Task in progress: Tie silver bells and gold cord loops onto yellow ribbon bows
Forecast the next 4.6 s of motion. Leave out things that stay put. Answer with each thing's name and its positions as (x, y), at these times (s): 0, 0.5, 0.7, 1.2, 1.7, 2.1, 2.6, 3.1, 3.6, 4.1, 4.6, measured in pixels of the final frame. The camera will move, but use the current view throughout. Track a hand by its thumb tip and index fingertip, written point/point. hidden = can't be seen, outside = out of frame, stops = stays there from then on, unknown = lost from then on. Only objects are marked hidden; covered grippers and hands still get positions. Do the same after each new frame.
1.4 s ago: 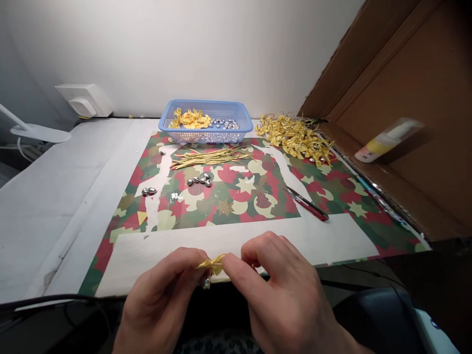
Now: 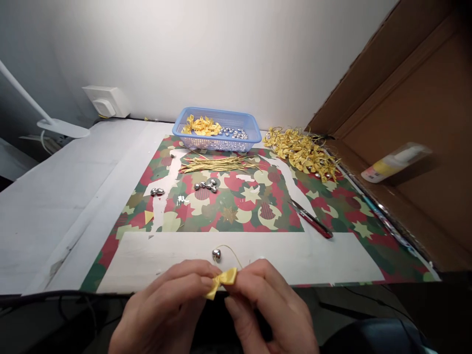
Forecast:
yellow ribbon bow: (221, 281) (225, 285) (227, 296) (244, 303) (252, 270) (246, 270) (245, 265) (228, 238) (226, 242) (226, 246) (232, 257)
silver bell: (216, 255) (216, 255) (216, 255) (216, 255) (222, 263) (227, 271) (234, 281) (226, 253) (229, 265) (215, 270) (217, 284)
needle with thread: (232, 251) (225, 249) (222, 269) (223, 258) (255, 220) (278, 201) (284, 199) hidden hidden hidden (234, 238)
left hand: (204, 289)/(215, 288) (210, 300)/(224, 299) (213, 289)/(217, 296) (223, 289)/(247, 311) (246, 259)/(238, 266) (239, 257)/(230, 269) (243, 255)/(232, 264) (227, 235)/(218, 239) (224, 233)/(214, 240) (224, 237)/(218, 244) (229, 244)/(224, 253)
right hand: (236, 290)/(217, 286) (229, 287)/(230, 270) (243, 251)/(235, 262) (228, 285)/(239, 291) (261, 177)/(269, 185) (310, 163)/(315, 169) (315, 169)/(320, 172) (230, 261)/(228, 258) (236, 271)/(229, 277) (248, 244)/(238, 235) (242, 242)/(236, 250)

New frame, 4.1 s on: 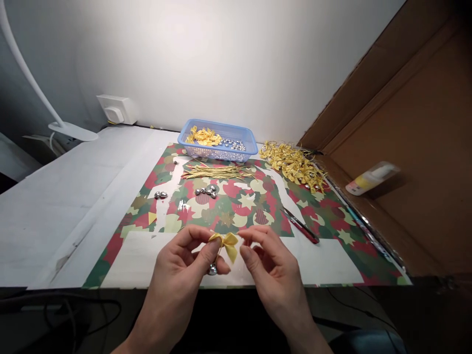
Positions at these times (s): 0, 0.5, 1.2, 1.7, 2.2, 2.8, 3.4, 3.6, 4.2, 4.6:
yellow ribbon bow: (225, 243) (230, 253) (230, 258) (229, 258) (227, 256) (226, 256) (225, 256) (223, 252) (226, 246) (228, 244)
silver bell: (212, 269) (214, 281) (224, 272) (223, 273) (224, 270) (220, 269) (221, 260) (219, 259) (218, 252) (222, 253)
needle with thread: hidden (232, 237) (242, 226) (241, 226) (235, 228) (237, 228) (235, 225) (227, 226) (233, 227) (235, 228)
left hand: (224, 234)/(218, 241) (228, 241)/(223, 250) (232, 246)/(227, 259) (229, 247)/(220, 259) (227, 243)/(223, 255) (227, 244)/(223, 255) (223, 236)/(229, 248) (222, 235)/(219, 248) (227, 249)/(225, 245) (229, 253)/(224, 237)
right hand: (244, 242)/(236, 235) (239, 240)/(234, 247) (252, 220)/(247, 229) (250, 218)/(246, 228) (248, 224)/(244, 232) (249, 223)/(245, 229) (246, 218)/(242, 227) (238, 228)/(234, 241) (233, 244)/(235, 262) (236, 243)/(236, 262)

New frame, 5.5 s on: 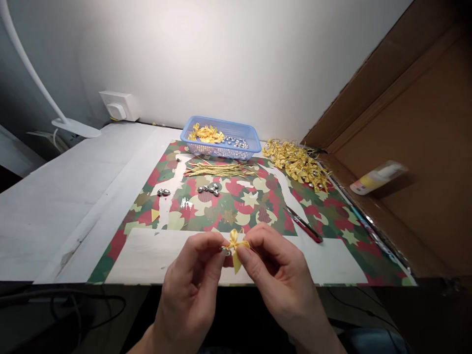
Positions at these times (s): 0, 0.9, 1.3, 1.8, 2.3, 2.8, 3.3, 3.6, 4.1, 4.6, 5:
yellow ribbon bow: (235, 246) (229, 244) (229, 250) (227, 257) (229, 255) (232, 258) (233, 254) (232, 257) (229, 270) (230, 276) (235, 289)
silver bell: (226, 252) (225, 253) (226, 264) (220, 268) (226, 262) (231, 266) (231, 269) (226, 267) (225, 276) (221, 276) (228, 288)
needle with thread: (240, 229) (234, 226) (239, 229) (244, 232) (249, 221) (254, 227) (248, 232) (245, 236) (240, 241) (250, 236) (269, 234)
left hand: (219, 248)/(227, 243) (222, 246)/(212, 227) (226, 242)/(232, 244) (225, 239)/(223, 260) (227, 240)/(228, 261) (224, 248)/(227, 261) (227, 245)/(227, 257) (222, 245)/(221, 231) (235, 269)/(229, 261) (233, 272)/(228, 258) (239, 289)/(239, 233)
right hand: (239, 244)/(236, 263) (238, 244)/(233, 256) (236, 248)/(237, 266) (252, 222)/(249, 239) (260, 211)/(260, 230) (269, 220)/(268, 243) (235, 258)/(235, 260) (232, 259)/(238, 277) (247, 239)/(250, 259) (255, 226)/(256, 245) (236, 277)/(226, 276)

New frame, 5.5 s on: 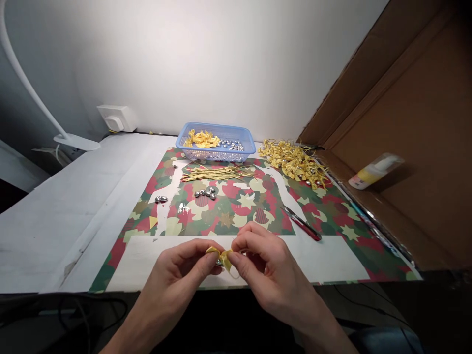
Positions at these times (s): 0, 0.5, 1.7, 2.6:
yellow ribbon bow: (221, 257) (208, 235) (218, 230) (217, 226)
silver bell: (219, 262) (206, 242) (216, 236) (215, 233)
needle with thread: (287, 229) (314, 224) hidden hidden
left hand: (222, 249)/(228, 248) (205, 233)/(208, 232) (220, 222)/(220, 231) (215, 220)/(219, 219)
right hand: (232, 250)/(233, 266) (345, 214)/(350, 210) (402, 209)/(397, 200) (231, 218)/(225, 226)

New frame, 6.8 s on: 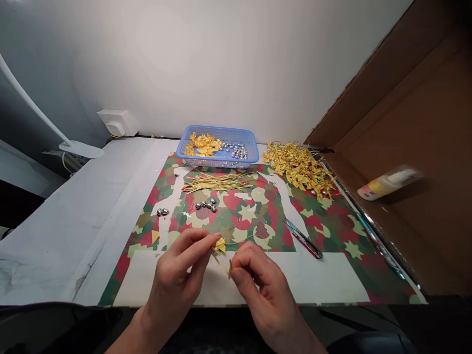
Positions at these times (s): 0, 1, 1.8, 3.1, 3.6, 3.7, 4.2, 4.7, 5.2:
gold cord piece: (223, 267) (219, 267) (220, 280) (228, 271) (227, 273) (226, 274) (226, 285) (227, 280) (225, 279)
needle with thread: hidden hidden hidden (241, 248) (235, 246) (235, 247) (229, 252) (232, 253) hidden
left hand: (210, 248)/(223, 235) (196, 254)/(223, 244) (209, 263)/(224, 266) (217, 268)/(224, 262) (221, 266)/(226, 279) (221, 267)/(224, 283) (225, 273)/(229, 290) (225, 271)/(234, 281) (224, 271)/(233, 280)
right hand: (234, 265)/(236, 286) (224, 269)/(231, 286) (232, 264)/(227, 268) (250, 266)/(235, 273) (248, 267)/(233, 278) (246, 266)/(230, 275) (233, 265)/(225, 275) (235, 267)/(226, 282) (236, 267)/(229, 281)

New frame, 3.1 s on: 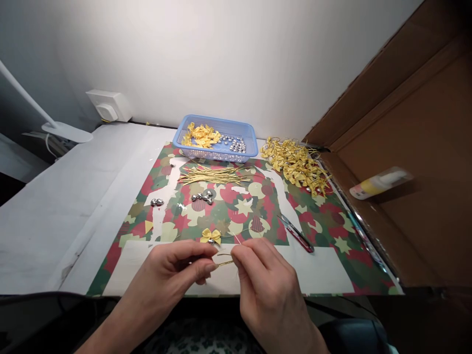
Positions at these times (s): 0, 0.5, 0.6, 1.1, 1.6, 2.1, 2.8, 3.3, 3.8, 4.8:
gold cord piece: (224, 262) (223, 264) (222, 265) (223, 275) (223, 271) (222, 270) (224, 268) (223, 267) (219, 264) (217, 231)
needle with thread: (237, 240) (232, 238) (232, 239) (226, 243) (229, 244) hidden hidden hidden (227, 239) (226, 226)
left hand: (213, 259)/(220, 253) (217, 257)/(222, 269) (218, 258)/(219, 273) (221, 263)/(225, 280) (221, 262)/(231, 272) (220, 262)/(229, 271) (222, 259)/(222, 274) (221, 257)/(224, 272) (214, 255)/(219, 272) (209, 230)/(208, 240)
right hand: (246, 257)/(231, 264) (244, 258)/(229, 269) (242, 257)/(226, 266) (230, 256)/(222, 266) (231, 258)/(222, 272) (232, 258)/(224, 271) (234, 259)/(226, 273) (233, 257)/(224, 269) (229, 252)/(225, 270) (231, 234)/(227, 246)

